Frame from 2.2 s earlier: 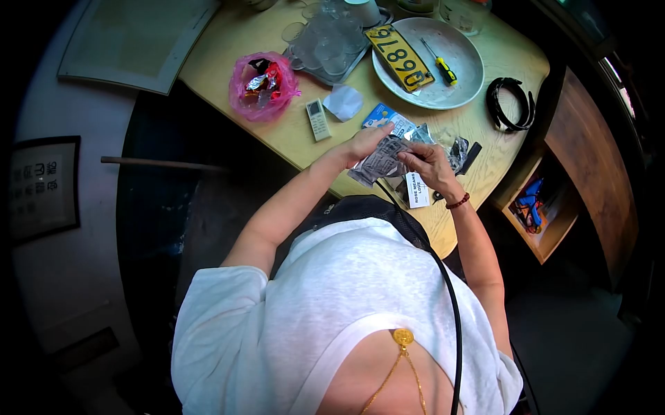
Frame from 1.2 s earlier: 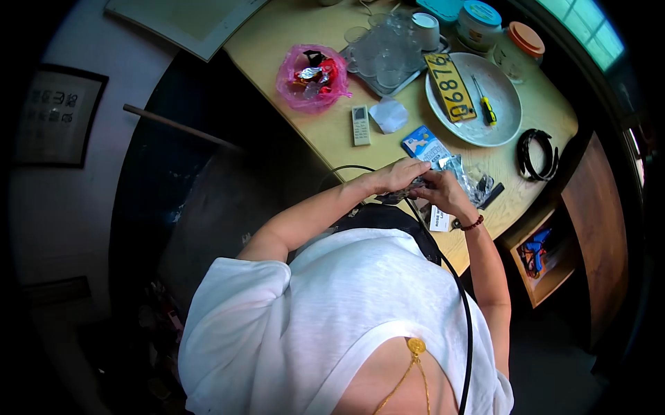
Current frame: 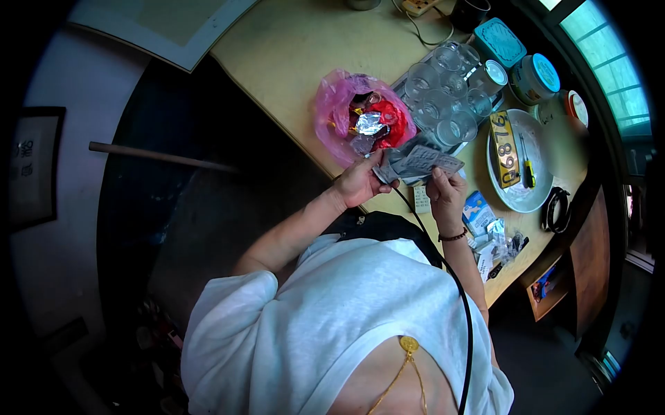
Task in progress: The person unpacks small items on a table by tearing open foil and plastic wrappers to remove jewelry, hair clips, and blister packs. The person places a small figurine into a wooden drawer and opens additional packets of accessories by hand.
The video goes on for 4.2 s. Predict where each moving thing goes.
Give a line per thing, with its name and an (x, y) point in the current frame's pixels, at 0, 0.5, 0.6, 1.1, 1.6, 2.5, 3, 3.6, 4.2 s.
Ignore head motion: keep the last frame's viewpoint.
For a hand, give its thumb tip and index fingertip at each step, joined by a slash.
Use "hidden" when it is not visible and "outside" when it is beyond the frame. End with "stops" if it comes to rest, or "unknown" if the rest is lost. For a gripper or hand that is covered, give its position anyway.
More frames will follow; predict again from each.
silver foil pouch: (403, 166) (343, 158) (339, 150) (324, 141) (379, 149) (502, 251) (478, 251) (527, 299) (527, 299)
silver foil pouch: (496, 234) (496, 234) (496, 234) (496, 234) (496, 234) (496, 234) (500, 236) (508, 258) (507, 270)
pill blister pack: (434, 161) (379, 111) (368, 107) (354, 99) hidden hidden hidden hidden hidden
left hand: (377, 149)/(397, 156) (339, 151)/(346, 152) (329, 147)/(337, 152) (326, 149)/(332, 146) (371, 151)/(381, 152) (472, 233)/(473, 228) (457, 228)/(454, 209) (524, 243)/(521, 240) (513, 267)/(511, 255)
right hand: (435, 170)/(431, 172) (384, 114)/(386, 127) (371, 110)/(373, 121) (356, 92)/(359, 93) (391, 166)/(389, 156) (490, 232)/(490, 225) (504, 232)/(509, 226) (530, 250)/(523, 247) (522, 263)/(518, 264)

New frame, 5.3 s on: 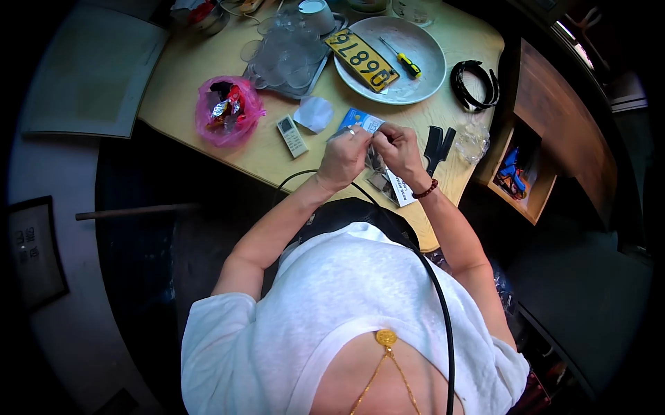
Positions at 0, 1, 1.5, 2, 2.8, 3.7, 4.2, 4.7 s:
silver foil pouch: (372, 154) (373, 144) (371, 137) (368, 151) (373, 129) (397, 122) (394, 130) (411, 161)
left hand: (365, 141)/(371, 137) (373, 143)/(374, 140) (363, 123)/(359, 125) (353, 120)/(350, 126) (377, 125)/(365, 131) (391, 115)/(388, 128) (381, 123)/(379, 134) (423, 139)/(416, 141)
right hand: (376, 138)/(380, 145) (379, 146)/(387, 145) (384, 129)/(388, 137) (382, 135)/(376, 143) (384, 121)/(383, 118) (409, 109)/(400, 123) (439, 108)/(430, 115) (441, 110)/(430, 113)

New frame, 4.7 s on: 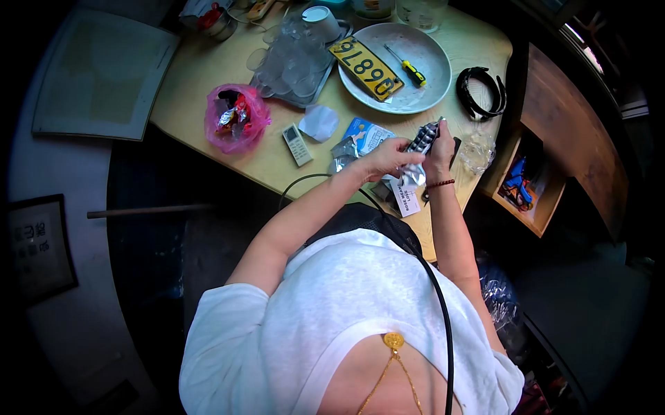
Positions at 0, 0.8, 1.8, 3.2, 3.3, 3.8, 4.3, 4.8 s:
pink plastic bag: (237, 118) (237, 118) (230, 117) (257, 114) (256, 116) (232, 114) (237, 117) (237, 117)
silver foil pouch: (412, 172) (375, 164) (377, 138) stops
pill blister pack: (423, 139) (399, 159) (246, 113) hidden hidden hidden hidden hidden
crumpled red and gold wrappers: (236, 114) (236, 114) (236, 114) (227, 117) (223, 118) (263, 88) (244, 123) (244, 121)
left hand: (422, 152)/(417, 153) (378, 168)/(379, 162) (216, 121)/(211, 125) (218, 114)/(216, 112) (218, 115)/(217, 112) (217, 110)/(195, 97) (263, 116)/(272, 109) (252, 110)/(259, 109)
right hand: (444, 121)/(433, 124) (415, 160)/(413, 154) (249, 111)/(252, 116) (245, 116)/(239, 110) (243, 113)/(235, 108) (279, 85)/(277, 82) (257, 127)/(264, 104) (347, 169)/(359, 157)

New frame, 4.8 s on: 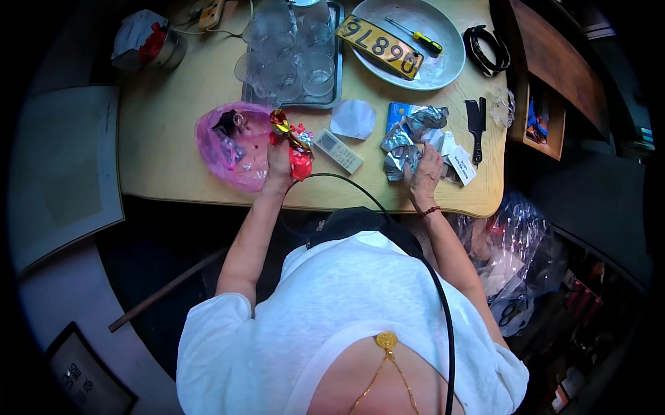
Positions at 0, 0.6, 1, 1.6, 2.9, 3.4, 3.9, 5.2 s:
silver foil pouch: (400, 160) (415, 143) (384, 152) (325, 171) (407, 175) (432, 176) (406, 156) (428, 158)
silver foil pouch: (426, 120) (419, 122) (377, 125) (303, 152) (402, 153) (435, 155) (402, 132) (437, 139)
crumpled red and gold wrappers: (294, 147) (328, 162) (370, 162) (302, 186) (378, 172) (420, 170) (378, 149) (419, 148)
white paper receipt: (352, 118) (352, 118) (352, 118) (347, 117) (402, 126) (424, 120) (427, 115) (437, 125)
left hand: (289, 130)/(294, 126) (328, 145)/(327, 138) (375, 151)/(376, 139) (296, 171)/(301, 147) (392, 179)/(386, 153) (430, 179)/(427, 142) (384, 149)/(384, 129) (426, 154)/(421, 132)
right hand: (413, 161)/(425, 146) (432, 128)/(429, 121) (397, 148)/(397, 136) (362, 137)/(356, 118) (416, 149)/(419, 131) (431, 144)/(433, 140) (472, 132)/(470, 131) (478, 104)/(458, 100)

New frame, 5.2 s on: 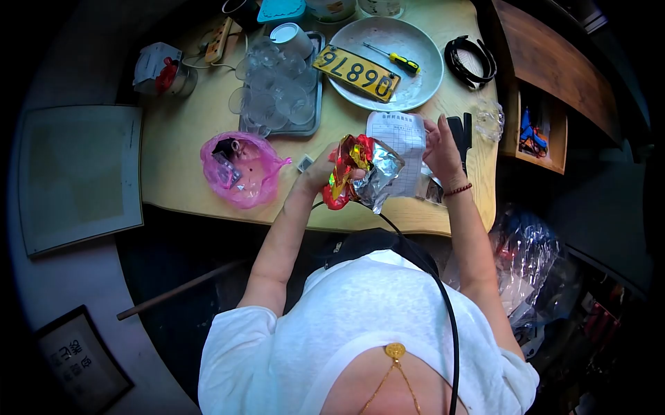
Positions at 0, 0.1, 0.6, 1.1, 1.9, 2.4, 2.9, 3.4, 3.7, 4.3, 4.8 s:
silver foil pouch: (377, 178) (374, 178) (364, 181) (345, 187) hidden hidden hidden hidden hidden hidden hidden
silver foil pouch: (384, 159) (381, 157) (369, 161) (350, 171) hidden hidden hidden hidden hidden hidden hidden
crumpled red and gold wrappers: (347, 169) (344, 170) (334, 174) (327, 185) (335, 141) (342, 139) (356, 146) (340, 146) stops
white paper receipt: (398, 145) (393, 143) (386, 147) (368, 153) (364, 169) stops
white jewelry card packet: hidden hidden hidden hidden (422, 164) (419, 144) (426, 121) (409, 137) (413, 132) (425, 139) (299, 144)
left hand: (365, 175)/(368, 154) (362, 175)/(367, 152) (350, 181)/(354, 157) (336, 182)/(341, 168) (339, 143)/(314, 127) (352, 147)/(312, 115) (357, 133)/(330, 110) (404, 143)/(406, 150) (406, 134)/(407, 144) (415, 145)/(415, 136) (302, 156)/(297, 153)
right hand: (430, 119)/(411, 117) (420, 134)/(406, 130) (401, 143)/(396, 133) (378, 142)/(377, 134) (430, 168)/(431, 157) (435, 141)/(437, 140) (449, 130)/(447, 130) (440, 139)/(433, 137) (443, 135)/(439, 138) (452, 137)/(446, 124) (420, 141)/(414, 137)

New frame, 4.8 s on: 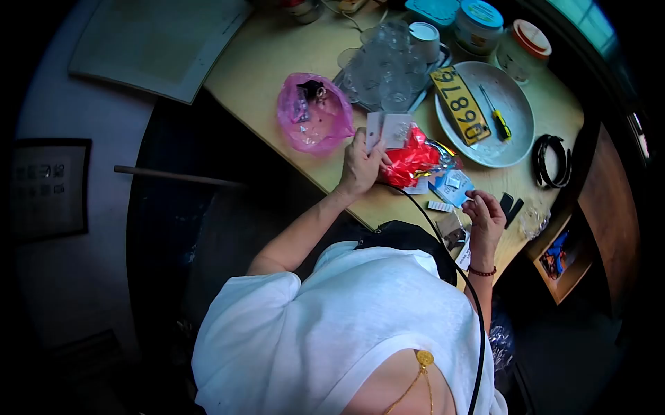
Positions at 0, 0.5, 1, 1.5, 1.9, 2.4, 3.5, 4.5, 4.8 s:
white jewelry card packet: (388, 131) (316, 102) (328, 114) stops
clear packet of brown hair clips: (451, 230) (451, 230) (451, 230) (455, 241) (469, 212) (470, 224) (489, 210) (487, 202) (480, 200)
white printed label card: (464, 253) (464, 253) (469, 245) (474, 247) (472, 247) (483, 256) stops
left hand: (384, 142)/(381, 137) (314, 106)/(312, 104) (377, 118)/(380, 111) (445, 238)/(465, 229) (465, 224)/(469, 218) (474, 213)/(479, 228) (478, 204)/(476, 210) (474, 190)/(479, 188) (476, 191)/(476, 190)
right hand: (478, 197)/(476, 190) (437, 186)/(434, 183) (470, 253)/(476, 250) (466, 255)/(479, 255) (468, 252)/(478, 252) (487, 232)/(482, 231) (514, 228)/(515, 220) (513, 223)/(510, 217) (505, 222)/(504, 216)

